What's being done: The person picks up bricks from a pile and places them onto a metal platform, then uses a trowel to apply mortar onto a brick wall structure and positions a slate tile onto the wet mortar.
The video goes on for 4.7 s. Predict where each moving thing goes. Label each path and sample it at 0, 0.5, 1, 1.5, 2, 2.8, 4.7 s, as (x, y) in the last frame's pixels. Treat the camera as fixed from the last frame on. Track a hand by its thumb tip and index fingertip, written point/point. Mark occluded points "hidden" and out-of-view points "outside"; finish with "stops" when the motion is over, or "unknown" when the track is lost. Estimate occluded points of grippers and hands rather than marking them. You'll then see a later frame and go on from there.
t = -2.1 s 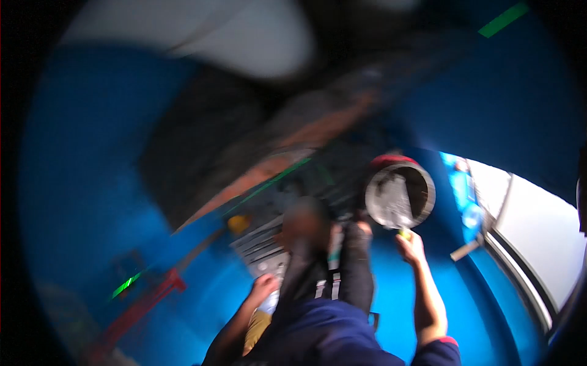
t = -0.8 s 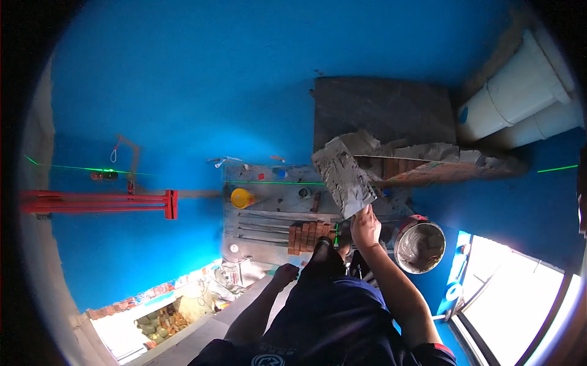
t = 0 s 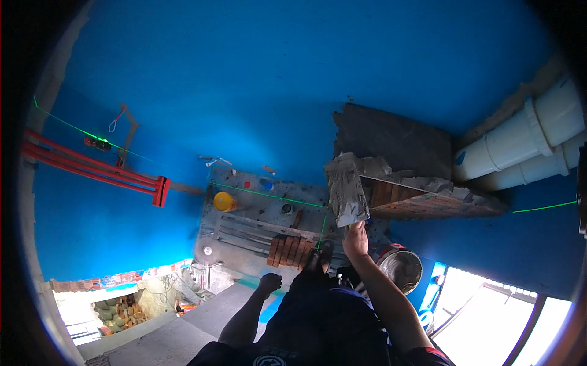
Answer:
flat plastering trowel with yellow-green handle: (347, 192) (334, 178) (349, 181) (325, 175) (381, 244) (394, 263) (306, 131)
left hand: (281, 281)/(280, 283) (281, 272)/(278, 276) (281, 273)/(280, 275) (281, 268)/(281, 271) (279, 266)/(278, 268) (269, 258)/(264, 260) (247, 297)/(248, 297)
right hand: (347, 227)/(356, 215) (330, 223)/(341, 213) (347, 209)/(357, 195) (337, 218)/(347, 205) (372, 276)/(377, 272) (395, 268)/(392, 269) (294, 158)/(295, 159)

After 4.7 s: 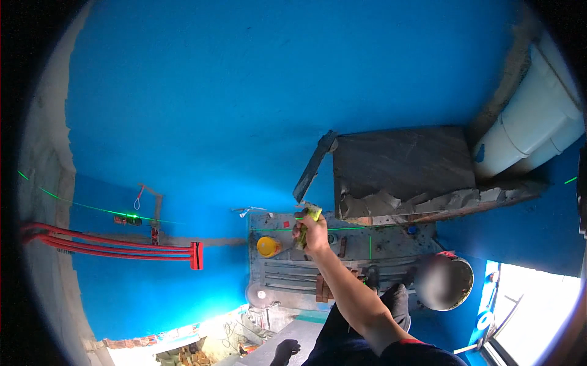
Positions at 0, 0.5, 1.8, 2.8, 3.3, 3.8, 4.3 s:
flat plastering trowel with yellow-green handle: (312, 178) (320, 178) (328, 265) (455, 305) (443, 297) stops
left hand: (293, 342)/(295, 341) (295, 345)/(298, 344) (306, 337)/(308, 336) (342, 314)/(338, 318) (347, 327)/(346, 330) (375, 328)/(375, 329) (354, 322)/(344, 321)
right hand: (298, 218)/(299, 218) (305, 213)/(305, 216) (341, 289)/(342, 288) (459, 316)/(461, 320) (468, 314)/(470, 315) (456, 306)/(457, 305) (439, 252)/(441, 250)

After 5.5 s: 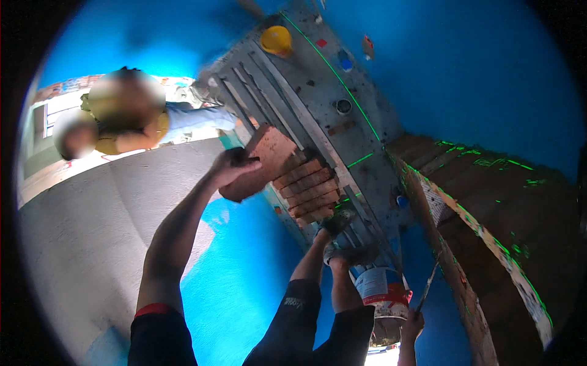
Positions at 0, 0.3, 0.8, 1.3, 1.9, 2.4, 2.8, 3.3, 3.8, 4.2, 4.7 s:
narrow steel bricklaying trowel: (427, 288) (423, 304) (399, 305) (409, 307) (431, 324) (426, 327) (413, 324) (372, 313) (377, 299) (382, 295) (408, 302)
red clay brick: (258, 163) (253, 218) (303, 255) (355, 297) (391, 308) (380, 350) (346, 345) (316, 212) (285, 182) (349, 201) (440, 204)
left hand: (259, 163)/(249, 162) (234, 209)/(254, 203) (282, 240)/(310, 241) (341, 282)/(345, 274) (361, 265)/(357, 277) (346, 331)/(400, 310) (329, 325)/(363, 310) (301, 230)/(288, 202) (295, 201)/(278, 184) (332, 212)/(330, 196) (447, 206)/(449, 198)
right hand: (413, 306)/(413, 308) (405, 331)/(404, 332) (377, 337)/(375, 343) (370, 334)/(359, 336) (375, 344)/(375, 341) (359, 364)/(368, 355) (352, 365)/(369, 352) (343, 349)/(347, 347) (352, 340)/(353, 338) (354, 325)/(351, 326) (375, 320)/(374, 323)

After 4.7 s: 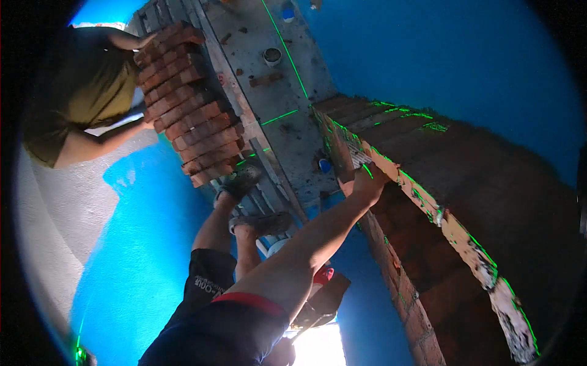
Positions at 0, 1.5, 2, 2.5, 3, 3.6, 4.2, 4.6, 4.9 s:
narrow steel bricklaying trowel: (326, 304) (296, 297) (287, 295) (288, 296) (288, 303) (329, 322) outside (337, 303) (334, 291)
red clay brick: (215, 157) (215, 157) (228, 155) (200, 176) (200, 299) (274, 323) outside outside (395, 330)
left hand: (378, 182)/(381, 171) (193, 164)/(183, 161) (199, 178)/(192, 162) (177, 199)/(174, 177) (196, 326)/(219, 280) (323, 325)/(286, 295) outside outside (404, 362)/(413, 307)
right hand: (283, 327)/(284, 329) (260, 347)/(257, 350) (253, 343)/(251, 348) (259, 327)/(258, 335) (266, 320)/(263, 325) (286, 359)/(260, 347) outside (313, 319)/(298, 317) (326, 301)/(312, 297)

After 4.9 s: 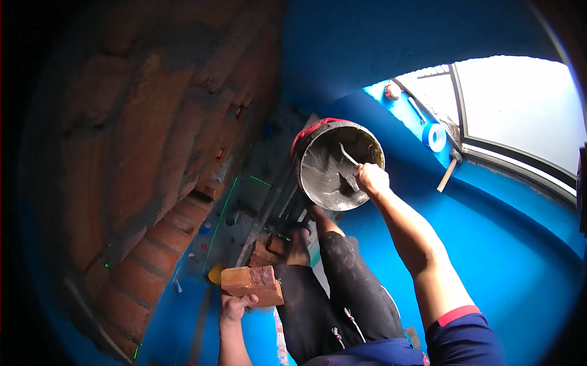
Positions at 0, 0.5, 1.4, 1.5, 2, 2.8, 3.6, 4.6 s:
narrow steel bricklaying trowel: (349, 158) (336, 159) (320, 347) (316, 359) outside hidden hidden hidden
red clay brick: (252, 286) (257, 284) outside outside outside outside outside hidden
left hand: (252, 297)/(243, 275) (255, 297)/(247, 270) outside outside outside unknown
right hand: (359, 166)/(364, 176) (354, 172)/(357, 183) (407, 351)/(403, 343) (406, 358)/(406, 348) outside outside outside unknown

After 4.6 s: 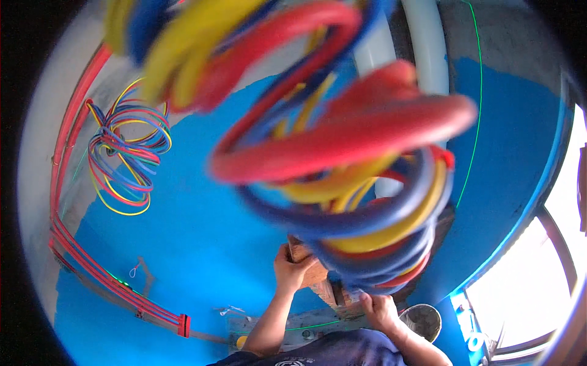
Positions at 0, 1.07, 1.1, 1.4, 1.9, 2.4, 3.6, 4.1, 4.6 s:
narrow steel bricklaying trowel: hidden (355, 249) (355, 251) (336, 265) (342, 268) (333, 271) (349, 230) (332, 240) (373, 272)
red clay brick: (308, 263) (308, 291) (310, 293) (309, 288) (295, 273) (300, 270) (312, 246) (269, 223) (282, 217)
left hand: (313, 256)/(301, 246) (303, 290)/(306, 268) (303, 291)/(309, 268) (301, 289)/(322, 268) (282, 272)/(299, 257) (285, 259)/(306, 238) (300, 244)/(302, 227) (277, 227)/(267, 213) (288, 212)/(278, 207)
right hand: (365, 296)/(367, 300) (399, 282)/(397, 302) (396, 285)/(395, 305) (368, 299)/(364, 314) (361, 308)/(356, 320) (356, 310)/(354, 321) (329, 279)/(322, 268) (328, 287)/(328, 278) (354, 313)/(356, 305)

